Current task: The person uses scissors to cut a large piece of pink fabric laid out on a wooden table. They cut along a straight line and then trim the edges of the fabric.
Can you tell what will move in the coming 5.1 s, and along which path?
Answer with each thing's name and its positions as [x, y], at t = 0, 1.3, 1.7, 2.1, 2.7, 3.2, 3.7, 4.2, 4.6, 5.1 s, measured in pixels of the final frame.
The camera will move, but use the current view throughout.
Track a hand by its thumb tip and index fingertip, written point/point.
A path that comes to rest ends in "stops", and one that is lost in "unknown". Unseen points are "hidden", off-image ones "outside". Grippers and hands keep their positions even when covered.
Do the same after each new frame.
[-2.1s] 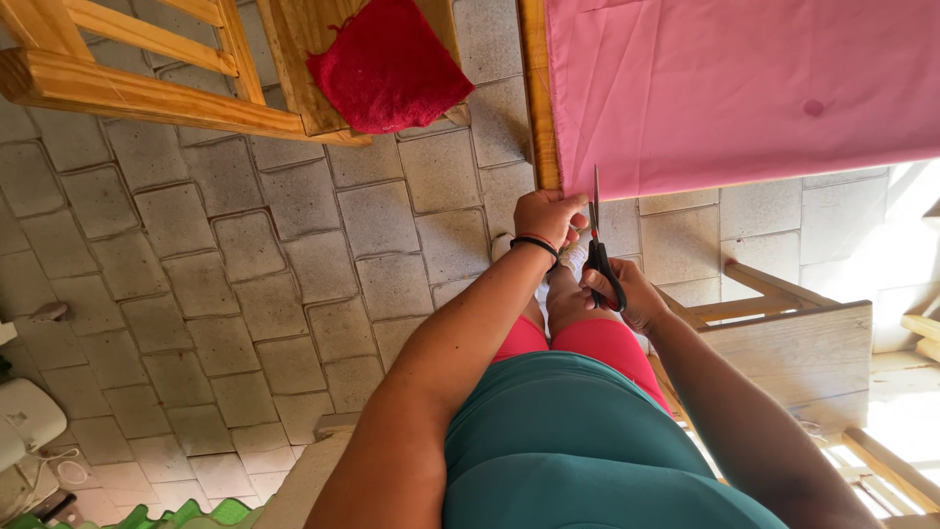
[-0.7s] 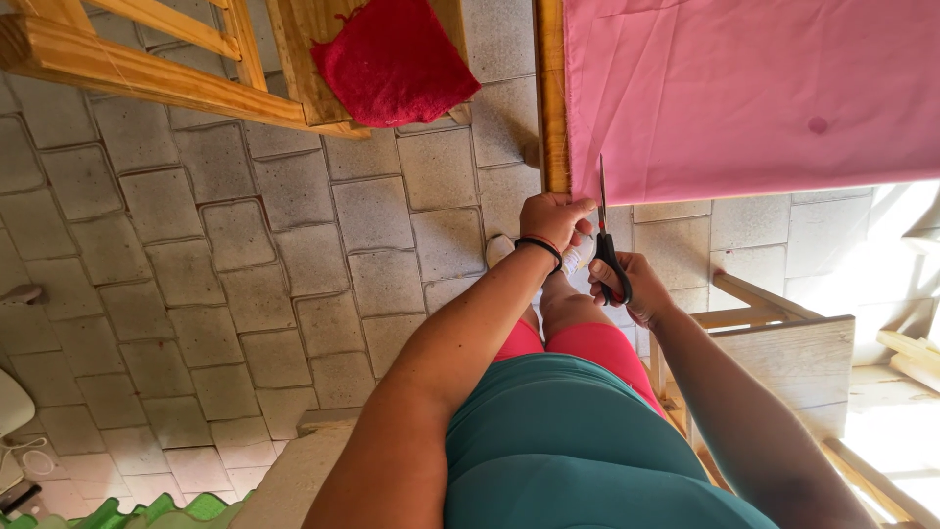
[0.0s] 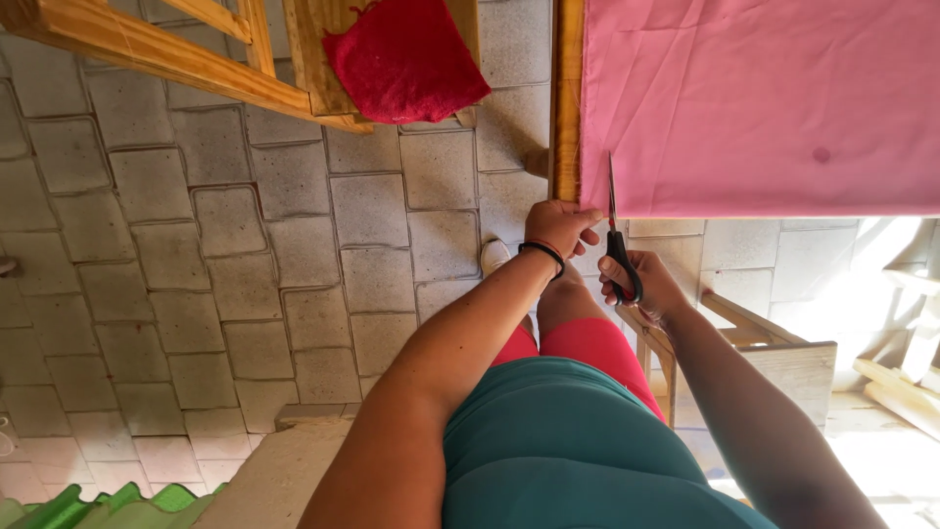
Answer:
black-handled scissors: [614, 232] [633, 208] [632, 206] [633, 205] [632, 201] [636, 198] [639, 192] [640, 188] [643, 181] [646, 173]
large pink fabric: [761, 106] [764, 71] [765, 67] [765, 64] [762, 61] [758, 57] stops
right hand: [596, 255]/[600, 276] [622, 240]/[637, 260] [622, 236]/[633, 258] [622, 233]/[632, 256] [622, 231]/[636, 251] [626, 231]/[645, 250] [633, 223]/[649, 244] [636, 220]/[656, 237] [641, 216]/[662, 230] [645, 209]/[668, 223]

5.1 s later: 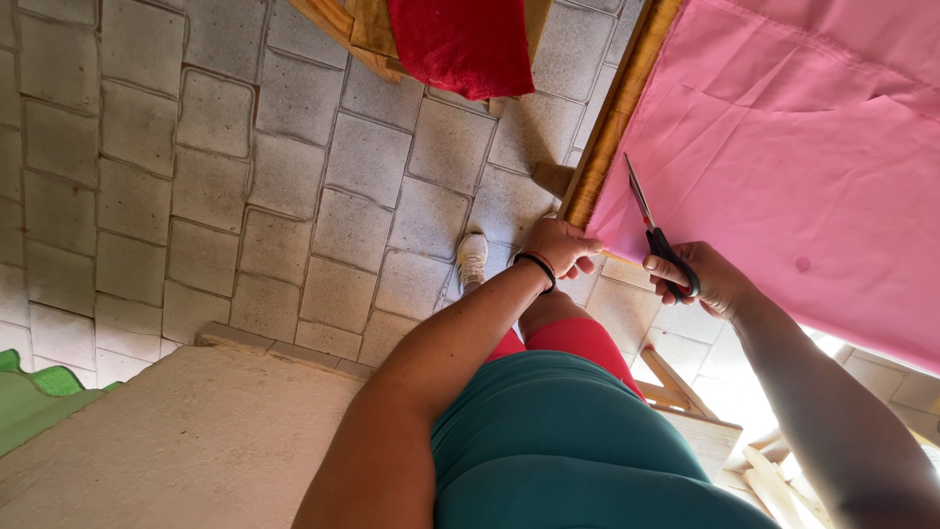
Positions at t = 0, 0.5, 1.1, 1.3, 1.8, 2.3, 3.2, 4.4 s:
black-handled scissors: [652, 229] [651, 225] [651, 214] [651, 212] [634, 253] [600, 223] [593, 211] [596, 206]
large pink fabric: [789, 159] [787, 157] [787, 155] [788, 154] [813, 150] [778, 169] [757, 182] [761, 174]
left hand: [603, 245]/[599, 245] [603, 244]/[598, 244] [603, 243]/[598, 244] [603, 243]/[598, 243] [560, 200]/[556, 204] [619, 135]/[604, 134] [616, 161]/[603, 165] [615, 157]/[605, 159]
right hand: [640, 262]/[655, 281] [641, 255]/[654, 275] [641, 246]/[653, 266] [641, 242]/[652, 262] [622, 283]/[619, 308] [574, 238]/[563, 261] [564, 226]/[555, 248] [566, 221]/[560, 246]

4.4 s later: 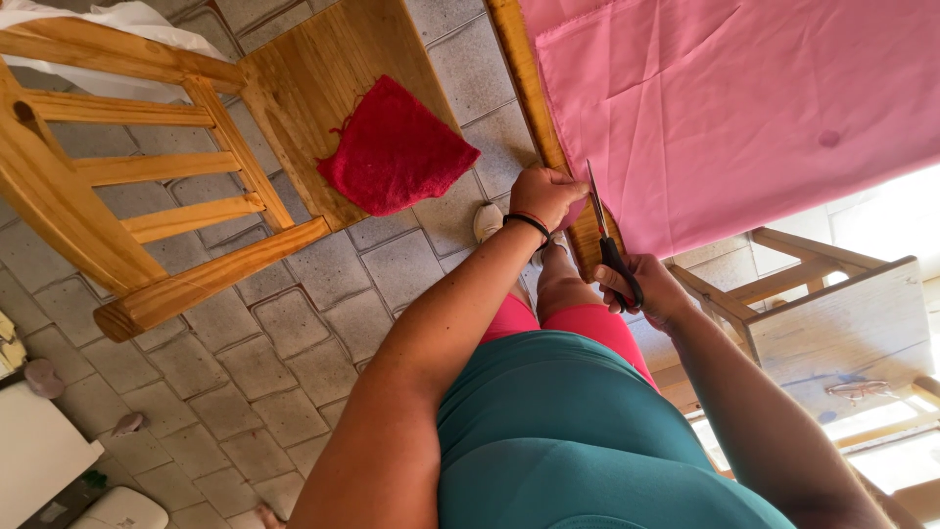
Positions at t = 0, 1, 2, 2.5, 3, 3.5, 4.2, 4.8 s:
black-handled scissors: [605, 238] [604, 225] [599, 215] [594, 205] [592, 196] [593, 193] [594, 186] [595, 177]
large pink fabric: [727, 106] [723, 103] [726, 93] stops
right hand: [591, 271]/[602, 289] [590, 256]/[598, 276] [581, 243]/[590, 266] [576, 234]/[583, 259] [572, 225]/[580, 251] [571, 219]/[576, 245] [574, 214]/[582, 241] [576, 204]/[583, 232]

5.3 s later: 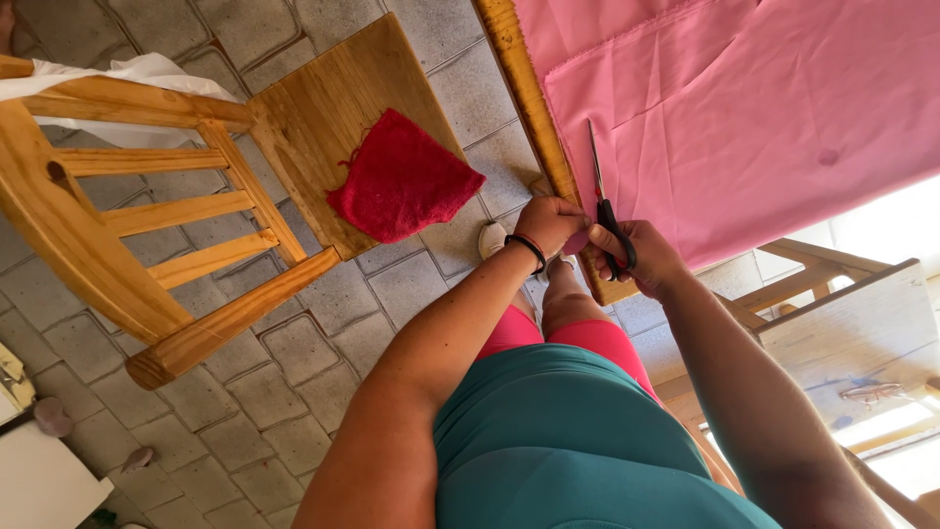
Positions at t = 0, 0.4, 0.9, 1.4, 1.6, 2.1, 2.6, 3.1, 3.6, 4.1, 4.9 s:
black-handled scissors: [602, 200] [602, 196] [640, 269] [722, 174] [727, 132] [708, 94] [703, 86] [680, 96] [662, 105] [657, 107] [634, 166]
large pink fabric: [727, 115] [727, 115] [728, 119] [744, 83] stops
left hand: [594, 221]/[592, 216] [592, 221]/[591, 217] [538, 127]/[537, 125] [561, 156]/[572, 148] [575, 168]/[582, 170] [583, 178]/[590, 162] [593, 172]/[592, 147] [599, 173]/[586, 146] [600, 172]/[535, 165] [599, 170]/[537, 163] [531, 177]/[514, 173]
right hand: [585, 227]/[595, 253] [586, 220]/[595, 248] [621, 307]/[644, 318] [729, 218]/[780, 204] [752, 173]/[802, 135] [753, 123]/[793, 58] [752, 113]/[783, 42] [727, 122]/[757, 59] [705, 132]/[737, 72] [697, 131]/[730, 80] [648, 230]/[632, 204]

